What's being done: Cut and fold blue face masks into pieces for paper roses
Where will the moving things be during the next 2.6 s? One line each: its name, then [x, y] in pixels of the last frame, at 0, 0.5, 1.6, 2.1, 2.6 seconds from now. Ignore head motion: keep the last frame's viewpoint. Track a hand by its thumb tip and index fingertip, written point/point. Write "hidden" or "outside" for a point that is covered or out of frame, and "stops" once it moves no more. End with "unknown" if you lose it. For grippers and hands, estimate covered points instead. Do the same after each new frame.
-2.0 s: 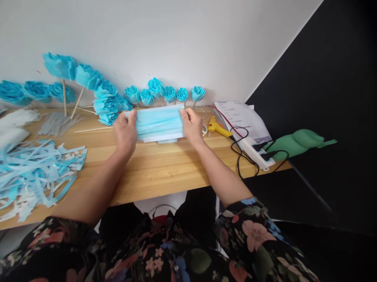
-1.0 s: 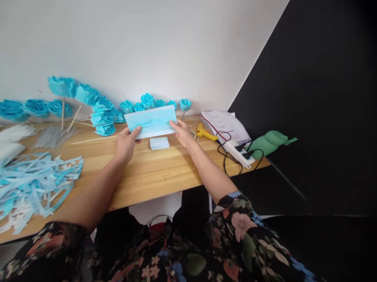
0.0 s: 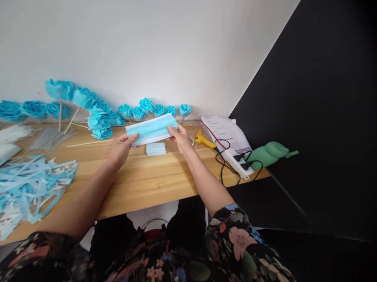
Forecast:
blue face mask: [152, 129] [143, 144] [143, 147] [140, 144] [147, 157]
left hand: [138, 134]/[137, 143] [130, 132]/[141, 135] [147, 147]/[143, 141] [144, 143]/[141, 137] [153, 159]/[156, 141]
right hand: [168, 125]/[167, 125] [158, 136]/[160, 137] [159, 130]/[159, 138] [167, 125]/[162, 130] [152, 145]/[157, 148]

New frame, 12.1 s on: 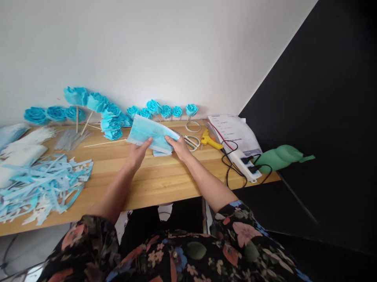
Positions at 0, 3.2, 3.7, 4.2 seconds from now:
blue face mask: [153, 134] [155, 154] [148, 134] [158, 134]
left hand: [153, 136]/[151, 130] [150, 209]/[151, 203] [137, 146]/[153, 147] [150, 133]/[149, 130]
right hand: [164, 136]/[165, 135] [165, 138]/[166, 140] [161, 120]/[160, 122] [173, 121]/[173, 132]

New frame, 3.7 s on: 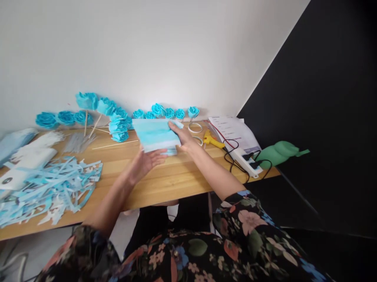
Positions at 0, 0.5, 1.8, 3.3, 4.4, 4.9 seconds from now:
blue face mask: [157, 134] [164, 135] [160, 129] [166, 133] [157, 134] [154, 134]
left hand: [148, 145]/[161, 146] [156, 134]/[155, 131] [154, 133]/[152, 128] [153, 133]/[151, 127] [160, 136]/[159, 142] [155, 134]/[154, 135]
right hand: [169, 121]/[167, 124] [178, 122]/[178, 133] [177, 129]/[178, 134] [176, 130]/[176, 130] [171, 133]/[171, 133] [175, 130]/[171, 132]

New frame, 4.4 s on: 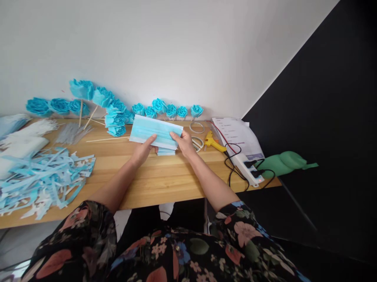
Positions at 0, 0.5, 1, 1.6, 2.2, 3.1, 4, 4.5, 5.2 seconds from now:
blue face mask: [156, 132] [152, 132] [148, 131] [134, 127] [133, 124] [130, 122] hidden hidden [162, 141]
white-handled scissors: [196, 143] [196, 143] [196, 143] [188, 142] [189, 137] [165, 146] [182, 133] stops
left hand: [158, 135]/[157, 141] [152, 131]/[152, 132] unknown
right hand: [170, 132]/[170, 131] [175, 130]/[171, 131] [172, 131]/[168, 133] [192, 143]/[190, 139] [186, 139]/[186, 129] [160, 141]/[159, 139] [180, 125]/[176, 125] [180, 126]/[170, 130] [172, 136]/[172, 130]

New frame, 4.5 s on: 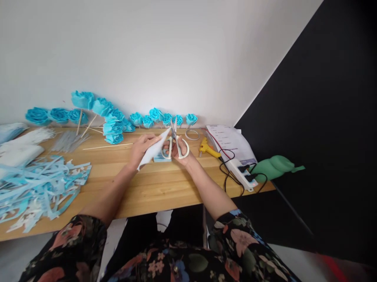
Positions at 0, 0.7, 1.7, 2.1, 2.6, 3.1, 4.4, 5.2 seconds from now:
blue face mask: hidden [158, 148] [156, 147] [154, 145] [158, 143] [147, 139] [146, 138] [120, 128]
white-handled scissors: [175, 143] [178, 142] [185, 140] [184, 140] [185, 142] [177, 144] [175, 144] [161, 155]
right hand: [176, 133]/[167, 137] [169, 143]/[169, 137] [176, 138]/[180, 134] [175, 138]/[179, 134] [176, 139]/[181, 135] [164, 143]/[169, 134] [163, 145]/[168, 135] [151, 154]/[150, 149]

